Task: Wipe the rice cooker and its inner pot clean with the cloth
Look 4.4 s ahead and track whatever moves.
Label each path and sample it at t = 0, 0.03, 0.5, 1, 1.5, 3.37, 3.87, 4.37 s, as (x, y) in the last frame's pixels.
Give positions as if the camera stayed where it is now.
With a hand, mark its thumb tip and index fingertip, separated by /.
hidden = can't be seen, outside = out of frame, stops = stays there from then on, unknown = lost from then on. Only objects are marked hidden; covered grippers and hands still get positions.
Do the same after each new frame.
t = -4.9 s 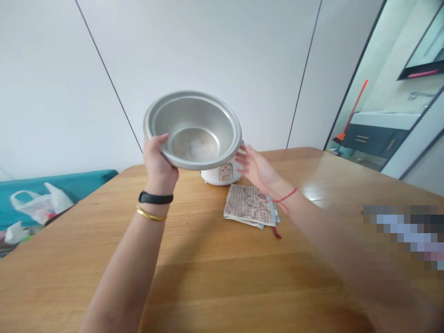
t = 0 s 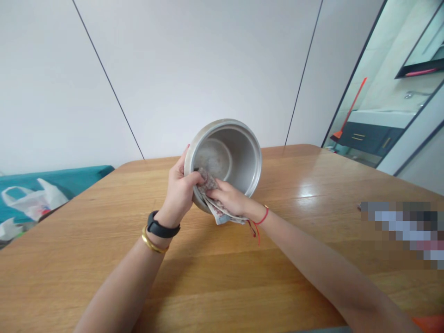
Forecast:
metal inner pot: (224, 163) (223, 163) (205, 153) (212, 147) (220, 156) (203, 146) (207, 155) (204, 158)
brown checked cloth: (216, 200) (216, 200) (246, 146) (259, 152) (274, 135) (226, 169) (254, 136) hidden
left hand: (200, 176)/(202, 155) (199, 176)/(200, 156) (187, 169)/(182, 149) (204, 162)/(181, 133) (214, 187)/(215, 194) (189, 154)/(200, 158) (186, 148)/(195, 151) (190, 150)/(186, 169)
right hand: (204, 191)/(194, 184) (204, 193)/(194, 185) (245, 158)/(251, 135) (247, 160)/(257, 148) (260, 146)/(263, 137) (205, 196)/(206, 174) (242, 157)/(236, 143) unknown

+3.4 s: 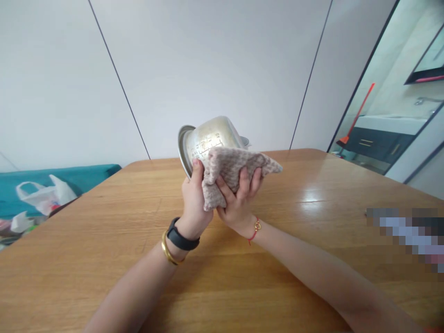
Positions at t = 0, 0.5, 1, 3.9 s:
metal inner pot: (212, 148) (215, 156) (212, 159) hidden
brown checked cloth: (232, 170) (262, 139) hidden (258, 209)
left hand: (199, 155)/(209, 159) (198, 149)/(204, 152) (201, 151)/(195, 169) (218, 172)/(218, 165)
right hand: (211, 197)/(214, 175) (250, 159)/(244, 145) unknown

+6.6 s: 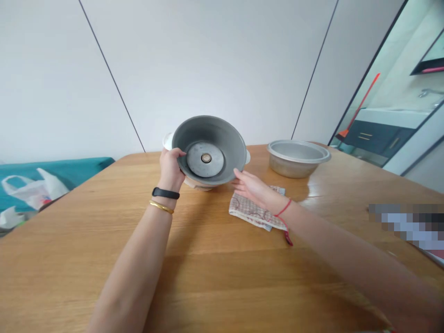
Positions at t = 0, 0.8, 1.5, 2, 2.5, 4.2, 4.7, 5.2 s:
white rice cooker body: (207, 154) (219, 164) (222, 161) (228, 164) (224, 162) (216, 158) (222, 171) (225, 170)
brown checked cloth: (255, 209) (240, 147) (204, 186) (208, 122) (231, 175) (259, 149) (262, 148) (264, 153)
right hand: (233, 172)/(230, 174) (238, 162)/(240, 165) (198, 174)/(194, 173) (205, 149)/(201, 129) (231, 181)/(232, 181) (258, 155)/(252, 148) (257, 146)/(252, 148) (262, 150)/(257, 150)

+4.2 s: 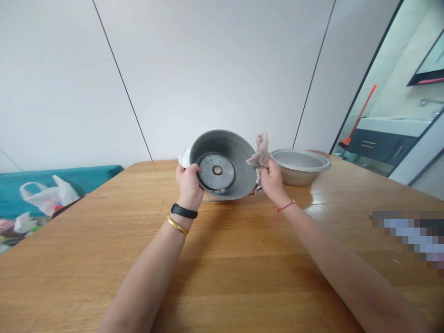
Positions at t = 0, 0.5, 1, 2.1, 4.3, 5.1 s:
white rice cooker body: (221, 166) (226, 177) (229, 176) (231, 157) (224, 173) (230, 173)
brown checked cloth: (260, 157) (263, 156) (262, 161) (240, 167) hidden hidden
left hand: (201, 167)/(195, 159) (209, 163)/(201, 166) (217, 180)/(208, 167) (217, 156)/(208, 156) (185, 146)/(193, 158) (199, 156)/(205, 162)
right hand: (260, 163)/(254, 156) (259, 154)/(254, 156) (263, 157)/(259, 158) (230, 187)/(229, 170) unknown

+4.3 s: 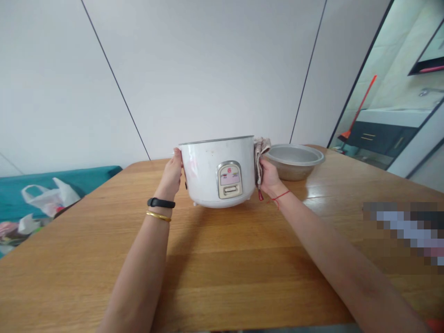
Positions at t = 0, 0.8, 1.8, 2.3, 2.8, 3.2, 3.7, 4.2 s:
white rice cooker body: (218, 171) (225, 171) (224, 173) (224, 173) (226, 171) stops
brown checked cloth: hidden hidden (257, 171) (254, 173) (220, 178) (202, 176) (229, 198) (241, 206)
left hand: (178, 146)/(187, 158) (193, 155)/(200, 161) stops

